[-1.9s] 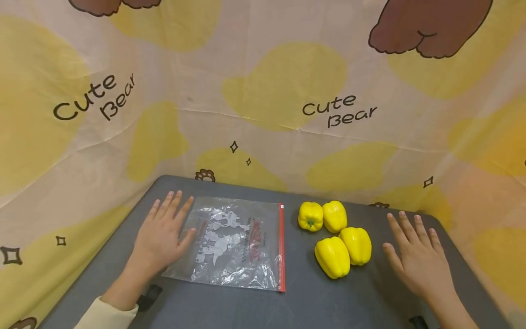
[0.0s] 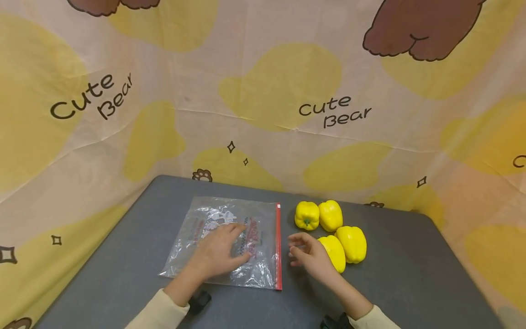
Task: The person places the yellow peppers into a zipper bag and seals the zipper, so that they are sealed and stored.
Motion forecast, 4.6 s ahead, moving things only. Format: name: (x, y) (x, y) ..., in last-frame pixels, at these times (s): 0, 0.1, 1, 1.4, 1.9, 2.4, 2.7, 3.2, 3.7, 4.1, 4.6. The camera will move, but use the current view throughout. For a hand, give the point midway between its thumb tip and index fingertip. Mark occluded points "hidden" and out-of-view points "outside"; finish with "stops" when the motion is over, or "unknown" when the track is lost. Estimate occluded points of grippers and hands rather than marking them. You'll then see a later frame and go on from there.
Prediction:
left hand: (246, 240) (248, 243) (260, 257) (261, 259) (263, 258) (266, 252) (267, 249) (268, 247) (269, 243) stops
right hand: (287, 245) (285, 244) (280, 244) (277, 244) (276, 242) (275, 243) (273, 242) (270, 241) (272, 238) (272, 238) (280, 241)

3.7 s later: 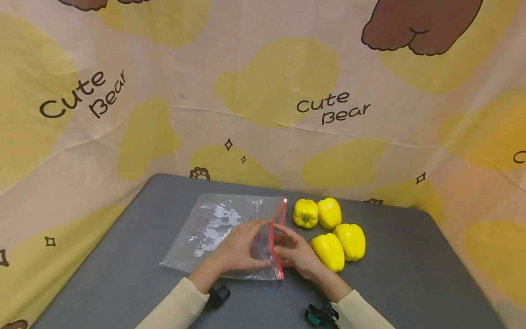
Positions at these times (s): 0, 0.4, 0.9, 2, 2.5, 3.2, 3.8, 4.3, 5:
yellow bell pepper: (351, 241) (351, 241) (351, 241) (351, 241) (350, 241) (350, 241) (354, 237) (350, 229) (314, 229)
right hand: (270, 236) (270, 237) (278, 241) (336, 224) (342, 223) (338, 226) (346, 223) (344, 215) (310, 219)

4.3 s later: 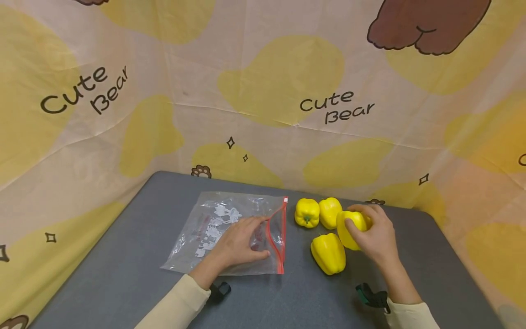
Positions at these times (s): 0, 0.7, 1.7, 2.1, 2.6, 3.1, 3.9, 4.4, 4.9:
yellow bell pepper: (353, 229) (316, 229) (284, 237) (282, 240) (274, 242) (269, 243) (266, 243) stops
right hand: (346, 216) (312, 219) (284, 226) (282, 229) (280, 233) (278, 238) (276, 240) (282, 240) (298, 241)

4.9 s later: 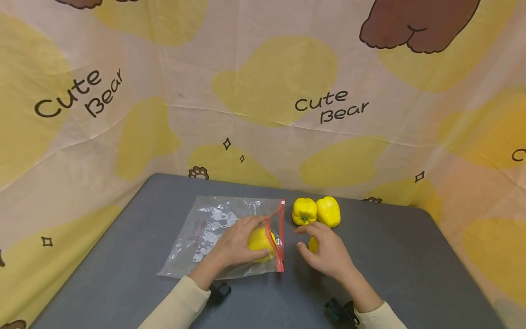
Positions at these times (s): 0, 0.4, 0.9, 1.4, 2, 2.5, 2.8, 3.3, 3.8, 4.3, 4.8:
yellow bell pepper: (321, 249) (324, 252) (323, 252) (317, 249) (307, 240) (299, 238) (293, 236) (292, 233) (288, 236) (284, 237) (275, 238)
right hand: (295, 241) (307, 237) (307, 242) (305, 237) (303, 231) (303, 227) (299, 226) (300, 227) (298, 232) (294, 235) (287, 238)

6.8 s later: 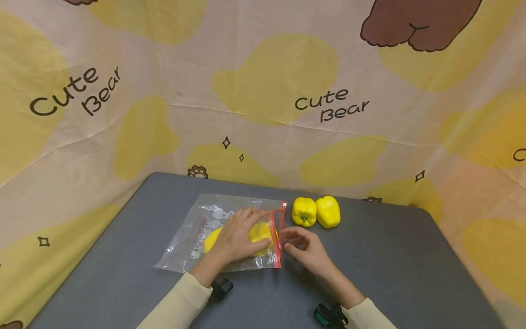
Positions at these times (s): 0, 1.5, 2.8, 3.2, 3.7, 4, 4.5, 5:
yellow bell pepper: (328, 211) (328, 211) (327, 212) (332, 214) (335, 222) (333, 224) (323, 227) (305, 230)
right hand: (281, 239) (316, 205) (320, 205) (329, 207) (333, 212) (329, 216) (320, 221) (304, 225)

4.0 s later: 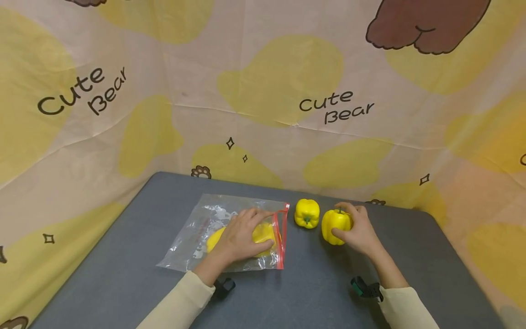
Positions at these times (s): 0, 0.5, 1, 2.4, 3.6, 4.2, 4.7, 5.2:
yellow bell pepper: (336, 227) (327, 229) (308, 231) (292, 237) (279, 226) (273, 223) (269, 223) (267, 222)
right hand: (332, 218) (323, 223) (307, 227) (295, 236) (287, 228) (281, 225) stops

